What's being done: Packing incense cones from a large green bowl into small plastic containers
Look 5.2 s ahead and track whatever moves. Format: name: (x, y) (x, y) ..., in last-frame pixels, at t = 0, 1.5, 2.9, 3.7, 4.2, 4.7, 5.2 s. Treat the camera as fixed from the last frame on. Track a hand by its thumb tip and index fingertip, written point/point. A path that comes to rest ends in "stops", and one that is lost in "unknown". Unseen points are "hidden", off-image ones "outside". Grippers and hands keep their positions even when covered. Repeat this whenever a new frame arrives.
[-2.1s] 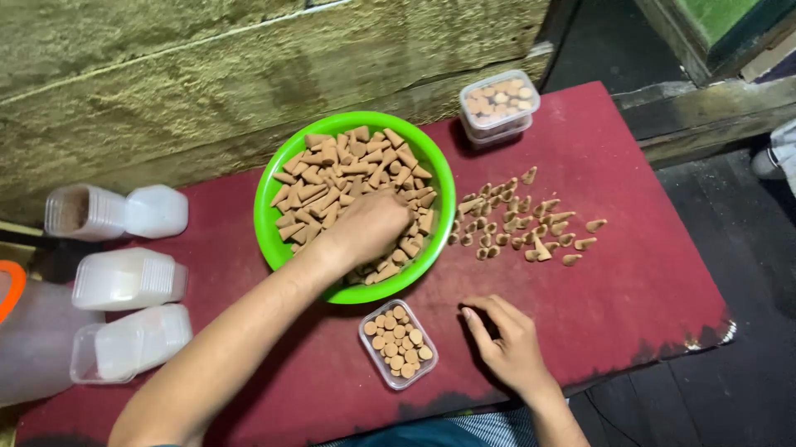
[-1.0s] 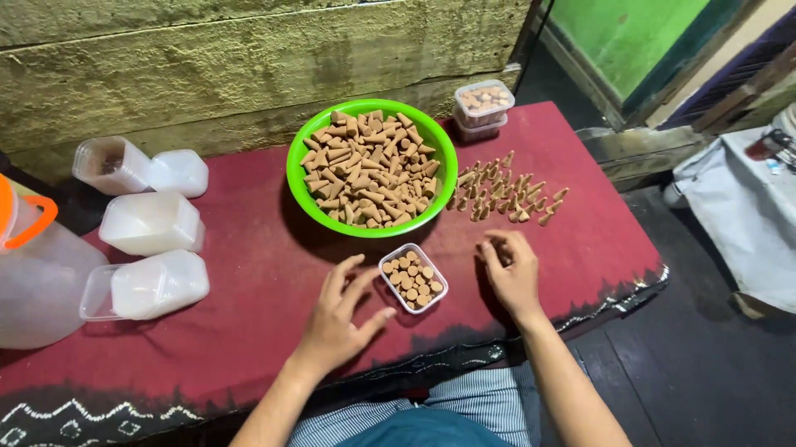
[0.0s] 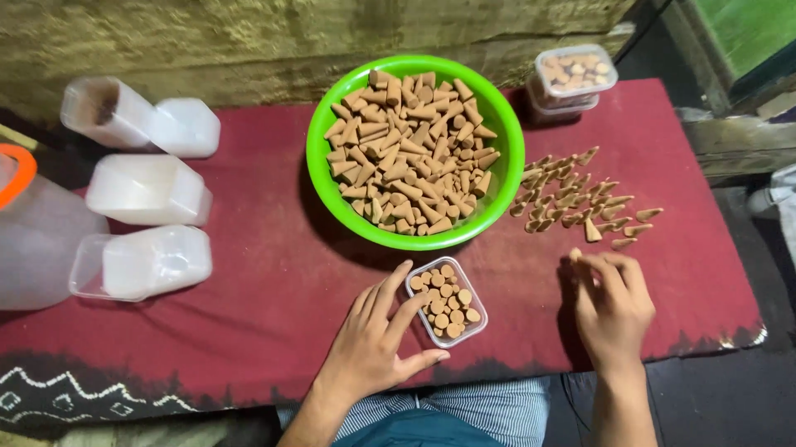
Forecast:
tan incense cone: (576, 256) (442, 328) hidden hidden hidden hidden hidden
tan incense cone: hidden hidden (564, 268) (433, 304) (433, 287) (432, 302) hidden
left hand: (448, 357)/(422, 299) (440, 339)/(427, 289) (448, 339)/(427, 276) (443, 343)/(419, 282) (440, 332)/(421, 287) (437, 325)/(421, 289) (431, 333)/(417, 286)
right hand: (573, 261)/(582, 259) (434, 352)/(446, 326) (579, 276)/(581, 266) (443, 318)/(442, 308) (444, 303)/(445, 291) (433, 320)/(435, 308) (425, 319)/(425, 309)

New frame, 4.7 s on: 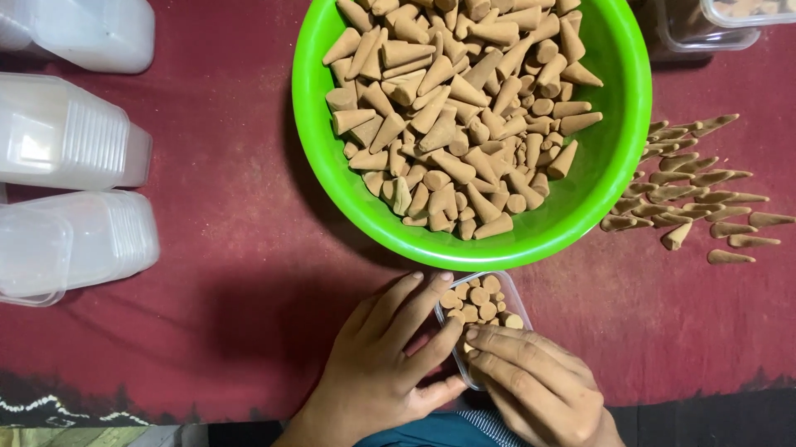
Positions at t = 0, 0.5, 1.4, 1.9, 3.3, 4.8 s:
small clear plastic container of incense cones, no lid: (485, 325) (485, 321) (493, 327) (489, 332) (484, 324) (509, 339)
tan incense cone: (470, 345) hidden hidden (536, 348) hidden hidden
left hand: (470, 366)/(455, 324) (458, 367)/(450, 319) (486, 386)/(462, 302) (487, 393)/(489, 346) (474, 347)/(476, 342) (501, 398)/(505, 351)
right hand: (469, 372)/(474, 357) (459, 372)/(460, 356) (480, 370)/(465, 346) (552, 372)/(560, 353) (517, 357)/(483, 348) (607, 332)/(609, 328)

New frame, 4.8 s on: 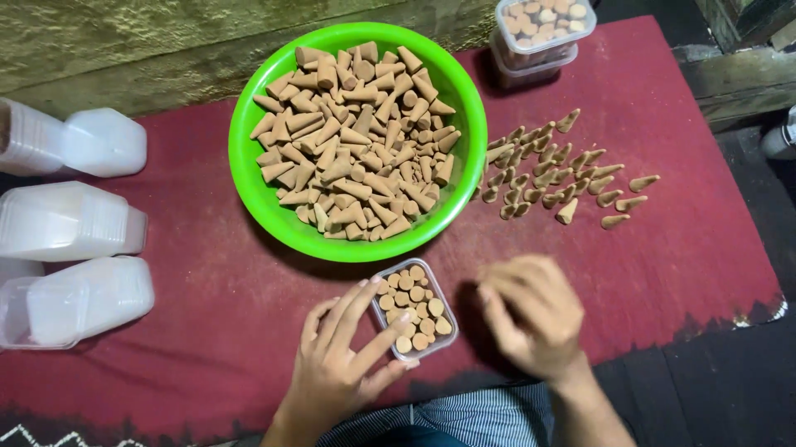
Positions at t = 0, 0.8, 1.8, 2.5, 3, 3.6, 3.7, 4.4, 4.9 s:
small clear plastic container of incense cones, no lid: (413, 309) (398, 312) (386, 340) (385, 335) (378, 339) (367, 352) (378, 368) (425, 423) (447, 367)
tan incense cone: hidden (557, 221) (417, 329) (389, 321) hidden hidden hidden hidden hidden
left hand: (415, 360)/(409, 319) (427, 392)/(395, 304) (386, 359)/(392, 331) (385, 356)/(390, 335) (389, 379)/(340, 314) (347, 419)/(306, 299) (360, 441)/(317, 308) (325, 430)/(348, 375) (376, 375)/(399, 356)
right hand: (481, 287)/(484, 283) (560, 221)/(571, 226) (440, 344)/(435, 330) (405, 334)/(395, 323) (399, 324)/(398, 288) (380, 424)/(381, 313) (409, 423)/(396, 323) outside/(443, 368) (475, 398)/(462, 347)

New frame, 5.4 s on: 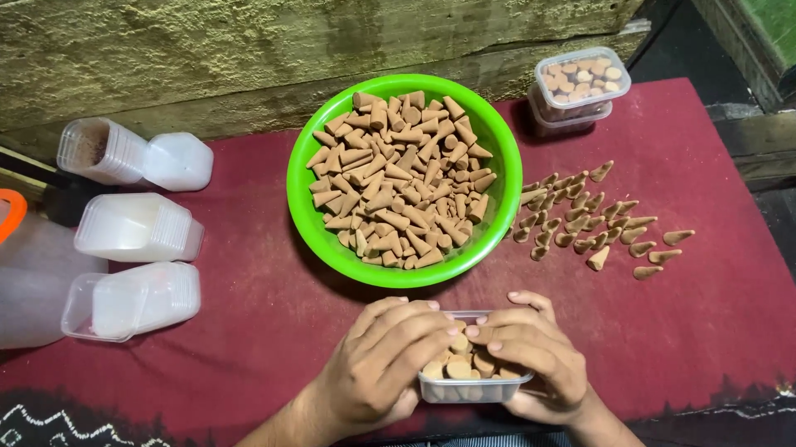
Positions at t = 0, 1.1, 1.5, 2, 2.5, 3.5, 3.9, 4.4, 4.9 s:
small clear plastic container of incense cones, no lid: (473, 358) (468, 341) (470, 351) (467, 357) (427, 356) (404, 337) (408, 348) stops
left hand: (410, 365)/(447, 336) (446, 360)/(462, 352) (464, 408)/(428, 303) (464, 405)/(431, 328) (427, 401)/(398, 344) (460, 417)/(464, 354) (427, 392)/(433, 363) (409, 379)/(433, 366) (395, 378)/(401, 368)
right hand: (491, 381)/(493, 350) (491, 375)/(494, 339) (487, 378)/(508, 349) (496, 376)/(500, 343) (468, 358)/(449, 345) (510, 345)/(518, 303) (471, 365)/(473, 345) (456, 368)/(448, 355) (435, 373)/(431, 358)

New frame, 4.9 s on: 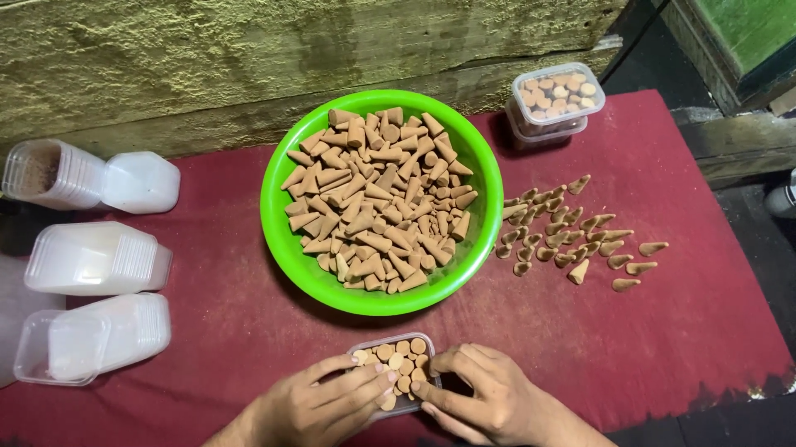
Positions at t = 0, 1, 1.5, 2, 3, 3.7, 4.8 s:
left hand: (382, 409)/(388, 398) (378, 440)/(374, 395) (288, 252)/(284, 229) (270, 242)/(281, 214) (275, 236)/(289, 208) stops
right hand: (423, 402)/(419, 386) (419, 411)/(405, 380) (456, 347)/(459, 304) (420, 255)/(425, 215) (409, 241)/(398, 221) (412, 252)/(403, 233) (394, 269)/(382, 267)

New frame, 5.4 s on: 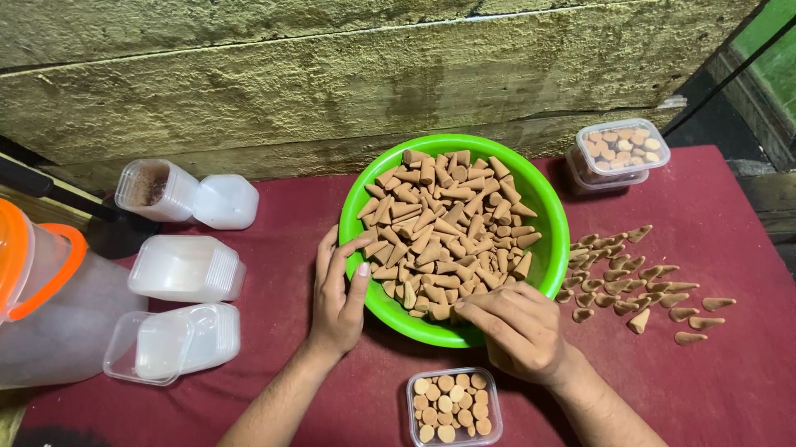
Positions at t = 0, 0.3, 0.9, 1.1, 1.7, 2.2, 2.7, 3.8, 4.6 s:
left hand: (361, 267)/(370, 242) (361, 268)/(370, 241) (362, 267)/(369, 241) (363, 268)/(369, 241) (365, 269)/(363, 241) (373, 270)/(351, 243) stops
right hand: (485, 315)/(459, 308) (485, 313)/(459, 306) (456, 325)/(457, 312) (458, 323)/(456, 310) (459, 322)/(455, 310) (449, 335)/(449, 307) (447, 336)/(447, 304) (447, 341)/(446, 314) (441, 366)/(440, 329)

